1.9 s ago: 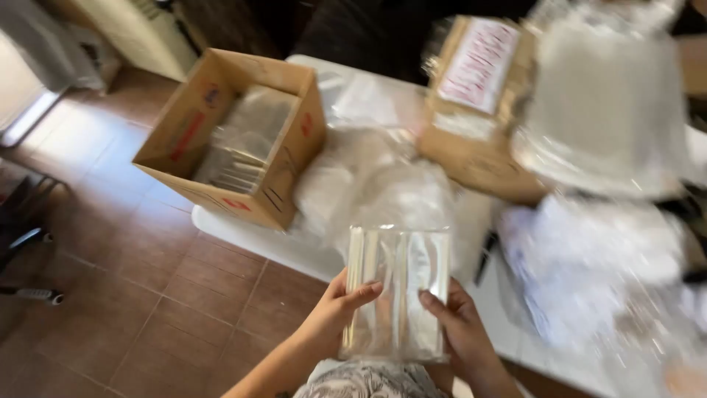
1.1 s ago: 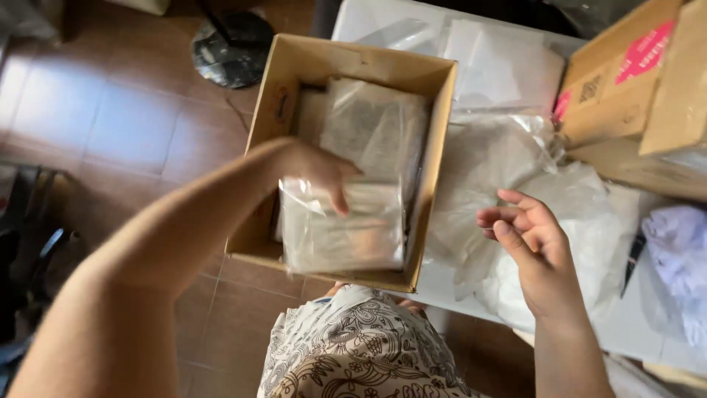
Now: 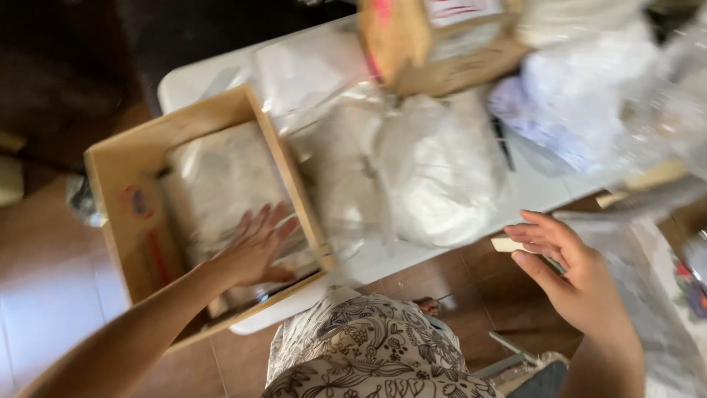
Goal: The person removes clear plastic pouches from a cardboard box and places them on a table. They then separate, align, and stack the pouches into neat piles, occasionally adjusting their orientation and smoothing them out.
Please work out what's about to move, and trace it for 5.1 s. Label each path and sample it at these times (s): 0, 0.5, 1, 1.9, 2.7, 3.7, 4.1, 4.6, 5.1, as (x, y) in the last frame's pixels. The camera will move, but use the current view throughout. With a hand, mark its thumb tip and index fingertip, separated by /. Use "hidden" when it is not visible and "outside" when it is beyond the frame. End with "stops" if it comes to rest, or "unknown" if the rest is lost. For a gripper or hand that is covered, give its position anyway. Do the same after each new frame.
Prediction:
left hand: (297, 279)/(297, 219) (390, 116)/(372, 113) (639, 288)/(649, 283) outside outside outside outside outside outside
right hand: (520, 258)/(522, 216) outside outside outside outside outside outside outside outside

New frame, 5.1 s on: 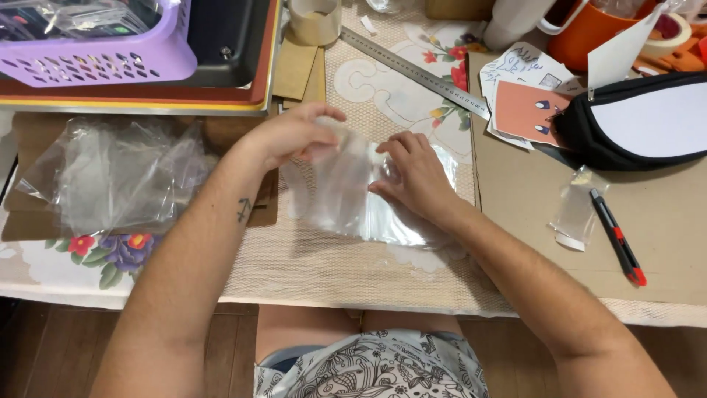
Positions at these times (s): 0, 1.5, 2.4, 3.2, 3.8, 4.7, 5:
stack of clear plastic pouches: (411, 199) (422, 195) (419, 194) (418, 192) (418, 190) (400, 185) (405, 174)
stack of clear plastic pouches: (331, 186) (362, 192) (300, 186) (280, 197) stops
left hand: (335, 139)/(343, 118) (343, 188)/(346, 172) (262, 195)/(259, 181) (369, 217)/(376, 194) (322, 208)/(326, 214) (380, 171)/(374, 160) (390, 188)/(392, 175)
right hand: (370, 189)/(378, 150) (433, 189)/(436, 181) (431, 182)/(444, 169) (433, 178)/(434, 169) (434, 177)/(437, 168) (408, 163)/(435, 121) (413, 194)/(418, 169)

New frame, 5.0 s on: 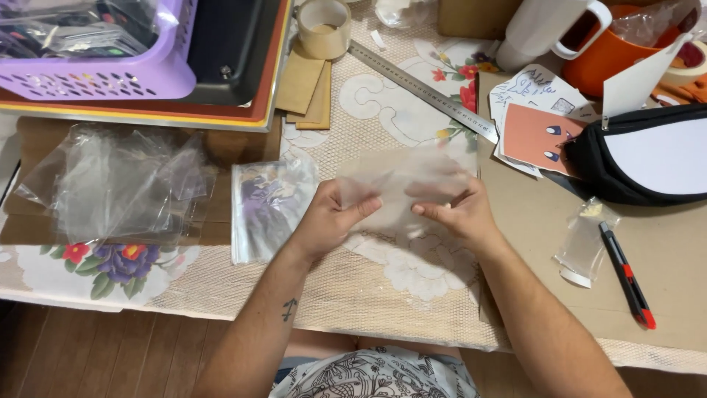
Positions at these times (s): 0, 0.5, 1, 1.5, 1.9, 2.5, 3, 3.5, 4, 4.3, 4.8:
stack of clear plastic pouches: (403, 190) (417, 203) (403, 202) (417, 187) (440, 167) (448, 158) (456, 158) (460, 154) (455, 155) (454, 156) (448, 161)
stack of clear plastic pouches: (274, 210) (274, 210) (274, 210) (285, 209) (308, 194) (373, 222) stops
few loose clear plastic pouches: hidden hidden hidden hidden hidden hidden hidden (379, 228) (282, 206) (273, 201) (273, 202)
left hand: (385, 206)/(388, 193) (405, 210)/(394, 186) (356, 223)/(337, 169) (254, 219)/(239, 223) (282, 199)/(285, 189) (358, 271)/(362, 231) (368, 275)/(381, 265) (354, 240)/(354, 233) (245, 239)/(176, 224) (325, 248)/(327, 226) (319, 247)/(317, 218)
right hand: (410, 212)/(417, 186) (407, 222)/(412, 205) (406, 200)/(408, 192) (420, 176)/(421, 176) (451, 159)/(443, 152) (460, 153)/(446, 152) (465, 151)/(455, 150) (474, 150)/(461, 147) (468, 150)/(457, 146) (467, 152)/(457, 146) (457, 155)/(452, 148)

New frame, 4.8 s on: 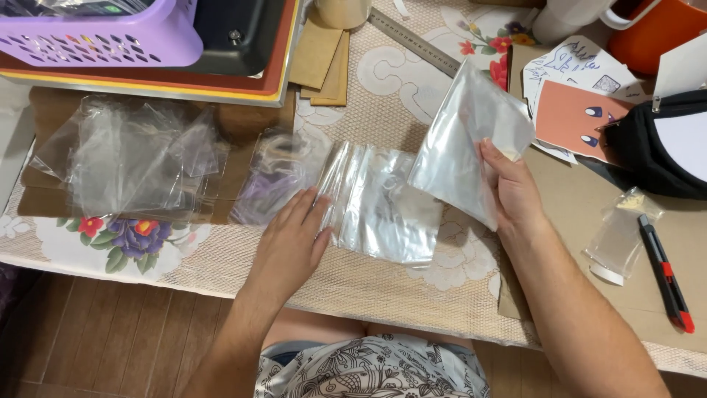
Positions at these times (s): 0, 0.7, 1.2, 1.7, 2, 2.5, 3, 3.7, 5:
stack of clear plastic pouches: (389, 205) (389, 205) (389, 201) (389, 199) (365, 211) (366, 190) (403, 221) (391, 241) (357, 206)
few loose clear plastic pouches: (282, 182) (282, 179) (273, 186) (273, 186) (273, 186) (273, 186) (273, 186) (273, 186) (272, 193)
left hand: (328, 230)/(327, 201) (339, 220)/(304, 177) (376, 211)/(348, 191) (351, 199)/(368, 184) (311, 221)/(320, 203) (322, 208)/(326, 189) (400, 215)/(402, 190) (366, 207)/(377, 204) (250, 167)/(249, 158)
right hand: (480, 137)/(475, 129) (478, 137)/(472, 132) (475, 135)/(470, 129) (486, 133)/(482, 127) (483, 142)/(523, 120) (405, 198)/(396, 194) (397, 201)/(394, 212) (390, 232)/(403, 238) (404, 201)/(410, 207)

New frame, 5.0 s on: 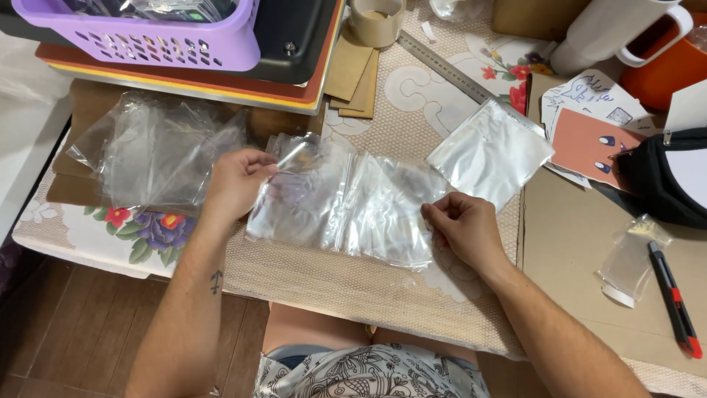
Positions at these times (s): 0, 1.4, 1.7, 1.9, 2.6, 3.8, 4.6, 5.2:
stack of clear plastic pouches: (490, 155) (496, 152) (506, 145) (508, 127) (388, 210) (403, 203) (384, 206) (380, 203)
stack of clear plastic pouches: (381, 210) (408, 214) (408, 214) (408, 214) hidden hidden hidden hidden
few loose clear plastic pouches: (296, 193) (303, 180) (303, 180) (303, 180) (305, 190) (317, 189) (301, 188) (290, 184)
left hand: (276, 168)/(276, 159) (459, 137)/(446, 126) (473, 130)/(471, 123) (440, 123)/(443, 116) (293, 191)/(264, 177) (400, 227)/(405, 223) (287, 217)/(280, 217) (286, 210)/(276, 214)
right hand: (424, 209)/(429, 216) (493, 177)/(499, 173) (492, 165)/(506, 163) (510, 140)/(523, 124) (408, 206)/(409, 198) (447, 178)/(423, 202) (415, 207)/(414, 201) (404, 209)/(410, 196)

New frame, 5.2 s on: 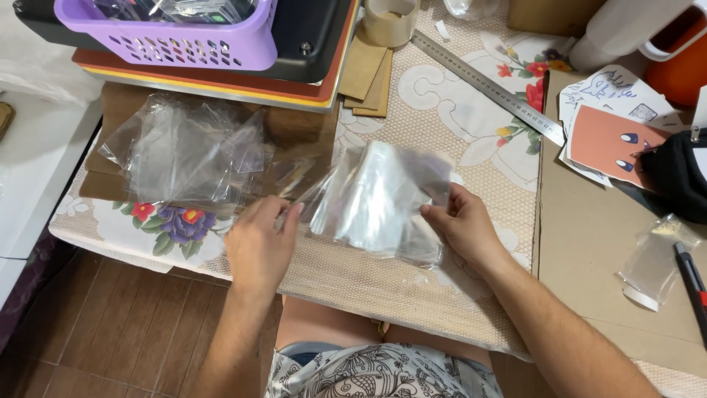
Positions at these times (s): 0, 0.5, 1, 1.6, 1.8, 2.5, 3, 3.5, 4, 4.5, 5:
stack of clear plastic pouches: (392, 201) (399, 201) (421, 190) (424, 190) (414, 198) (422, 197) (416, 206) (415, 201) (417, 203) (416, 201) (414, 195)
left hand: (300, 209)/(290, 212) (332, 277)/(322, 219) (306, 236)/(312, 208) (345, 250)/(359, 218) (358, 200)/(349, 178) (345, 173)/(344, 135) (409, 175)/(413, 142) (383, 203)/(371, 161) (381, 190)/(375, 178) (381, 187)/(367, 171) (402, 199)/(394, 179)
right hand: (417, 208)/(423, 196) (423, 207)/(429, 195) (434, 205)/(433, 194) (436, 201)/(437, 187) (431, 206)/(433, 190) (445, 201)/(447, 184) (441, 184)/(439, 183) (424, 201)/(443, 181) (414, 204)/(443, 181) (420, 215)/(435, 190) (416, 210)/(428, 181)

